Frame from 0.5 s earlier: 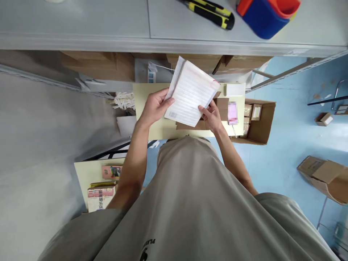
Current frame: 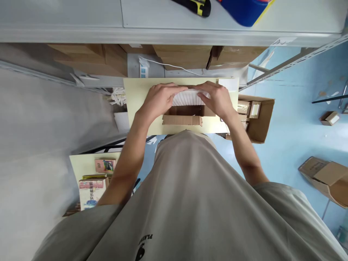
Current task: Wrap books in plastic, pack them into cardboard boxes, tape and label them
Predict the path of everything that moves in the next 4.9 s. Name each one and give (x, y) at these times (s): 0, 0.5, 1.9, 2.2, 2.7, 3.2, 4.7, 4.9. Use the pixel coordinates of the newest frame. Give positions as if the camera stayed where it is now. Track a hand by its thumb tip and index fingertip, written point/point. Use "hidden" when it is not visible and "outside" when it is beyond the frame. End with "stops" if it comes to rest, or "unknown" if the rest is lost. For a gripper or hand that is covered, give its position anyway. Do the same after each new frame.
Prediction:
plastic-wrapped white book: (188, 97) (187, 109) (178, 101) (178, 101) hidden hidden hidden hidden
small brown cardboard box: (185, 116) (185, 116) (179, 104) (180, 104) (180, 105) (180, 107) (175, 107) (175, 107)
blue and orange tape dispenser: (247, 9) (247, 9) (247, 9) (247, 9) (247, 9) (247, 9) (228, 50) (204, 98)
left hand: (177, 94)/(185, 89) (182, 108)/(189, 105) (171, 111)/(166, 98) (170, 106)/(165, 90) (168, 109)/(168, 103) (165, 108)/(165, 106) (204, 86)/(205, 79) (191, 108)/(190, 106)
right hand: (197, 93)/(192, 88) (197, 105)/(190, 107) (199, 111)/(200, 103) (197, 106)/(203, 89) (199, 108)/(201, 108) (199, 111)/(200, 112) (215, 76)/(214, 71) (197, 106)/(198, 101)

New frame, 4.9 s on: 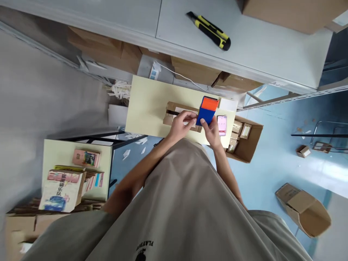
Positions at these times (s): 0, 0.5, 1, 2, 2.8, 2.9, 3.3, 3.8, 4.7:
small brown cardboard box: (179, 114) (179, 114) (179, 114) (179, 114) (171, 114) (167, 113) (173, 112) (178, 116) (189, 120)
blue and orange tape dispenser: (207, 112) (187, 117) (170, 128) (186, 119) (183, 117) (183, 117) (181, 118) (201, 121) (202, 123)
left hand: (196, 119)/(195, 116) (172, 126)/(173, 125) (146, 109)/(154, 114) (166, 111)/(165, 113) (170, 113)/(167, 108) (170, 115)/(168, 107) (176, 119)/(174, 115) (175, 122)/(174, 114) (172, 113)/(170, 117)
right hand: (202, 118)/(203, 114) (174, 123)/(179, 121) (155, 134)/(170, 130) (162, 118)/(180, 123) (160, 117)/(178, 117) (159, 117)/(178, 117) (159, 117)/(178, 116) (187, 122)/(200, 124) (196, 124)/(204, 123)

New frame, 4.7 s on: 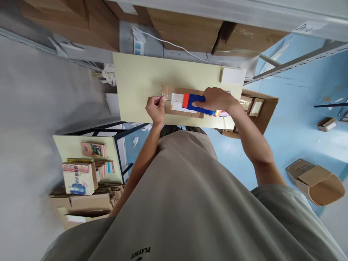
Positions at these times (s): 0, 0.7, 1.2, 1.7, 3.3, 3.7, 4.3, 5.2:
small brown cardboard box: (181, 102) (182, 102) (182, 102) (182, 102) (185, 101) (185, 102) (174, 88) (173, 91)
blue and orange tape dispenser: (199, 104) (221, 109) (215, 108) (217, 115) outside stops
left hand: (163, 96)/(161, 100) (162, 96)/(160, 99) (161, 96)/(161, 99) (163, 97)/(161, 95) (170, 100)/(165, 108) (167, 100)/(164, 106) (154, 101)/(156, 102) (186, 88)/(188, 81)
right hand: (189, 107)/(201, 103) (217, 110)/(224, 108) (214, 110)/(219, 109) (215, 116)/(219, 117) (202, 106)/(202, 108) (200, 101)/(200, 113) (194, 107)/(192, 107) (232, 92)/(231, 95)

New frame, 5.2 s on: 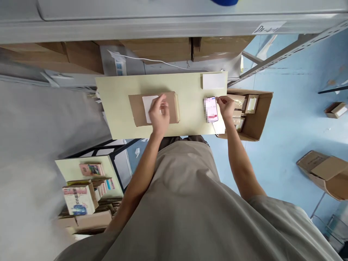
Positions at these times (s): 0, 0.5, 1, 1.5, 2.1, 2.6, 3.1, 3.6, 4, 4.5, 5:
white shipping label: (214, 81) (210, 81) (212, 81) (215, 78) (228, 79) (219, 83) (172, 110) (130, 121) (92, 134) (79, 147) (68, 146)
left hand: (164, 103)/(165, 95) (201, 89)/(201, 85) (203, 84)/(203, 86) (219, 89)/(221, 83) (220, 99)/(222, 80) (211, 100)/(211, 87) (164, 125)/(165, 126) (124, 139)/(128, 137) (98, 142)/(104, 141) (85, 146)/(93, 145) (78, 148)/(86, 147)
right hand: (216, 97)/(216, 100) (219, 85)/(219, 83) (219, 85)/(220, 85) (224, 73)/(224, 77) (237, 78)/(233, 84) (230, 79)/(222, 87) (184, 100)/(188, 108) (140, 109)/(155, 115) (103, 133)/(110, 130) (81, 148)/(89, 145) (73, 150)/(81, 147)

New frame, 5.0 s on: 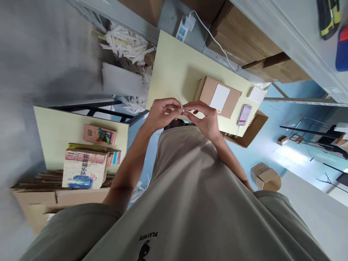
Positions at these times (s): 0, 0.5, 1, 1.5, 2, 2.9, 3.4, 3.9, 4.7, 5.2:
white shipping label: (181, 106) (176, 105) (174, 103) (174, 102) (177, 103) (216, 95) (230, 102) (231, 107) (232, 106) (223, 98)
left hand: (186, 111)/(181, 112) (180, 110)/(175, 111) (178, 108)/(173, 110) (178, 107)/(173, 109) (180, 105)/(176, 107) (123, 32)/(94, 20) (233, 103)/(219, 100) (228, 104)/(215, 109) (224, 112)/(214, 114) (212, 107)/(209, 111)
right hand: (181, 112)/(181, 110) (175, 111)/(176, 110) (173, 110)/(175, 109) (174, 108)/(175, 108) (175, 108)/(177, 106) (224, 98)/(219, 105) (229, 110)/(225, 112) (239, 115)/(236, 116) (243, 101)/(245, 103) (229, 89)/(235, 90)

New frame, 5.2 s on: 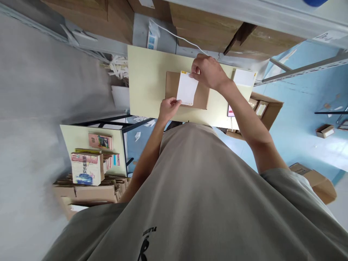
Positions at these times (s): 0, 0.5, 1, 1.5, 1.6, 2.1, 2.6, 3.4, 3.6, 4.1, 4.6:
left hand: (180, 101)/(178, 106) (181, 104)/(180, 107) (180, 104)/(181, 107) (180, 103)/(181, 106) (180, 103)/(181, 106) (180, 103)/(181, 106) (179, 102)/(181, 106) (181, 105)/(180, 109) (182, 106)/(178, 111) (182, 104)/(178, 111) (176, 106)/(174, 113)
right hand: (190, 78)/(194, 76) (188, 80)/(192, 78) (187, 80)/(189, 80) (192, 80)/(190, 80) (191, 88)/(189, 90) (186, 87)/(185, 88) (184, 91)/(183, 91) (183, 85)/(181, 86) (183, 102)/(181, 102) (186, 79)/(185, 80) (202, 109)/(201, 108)

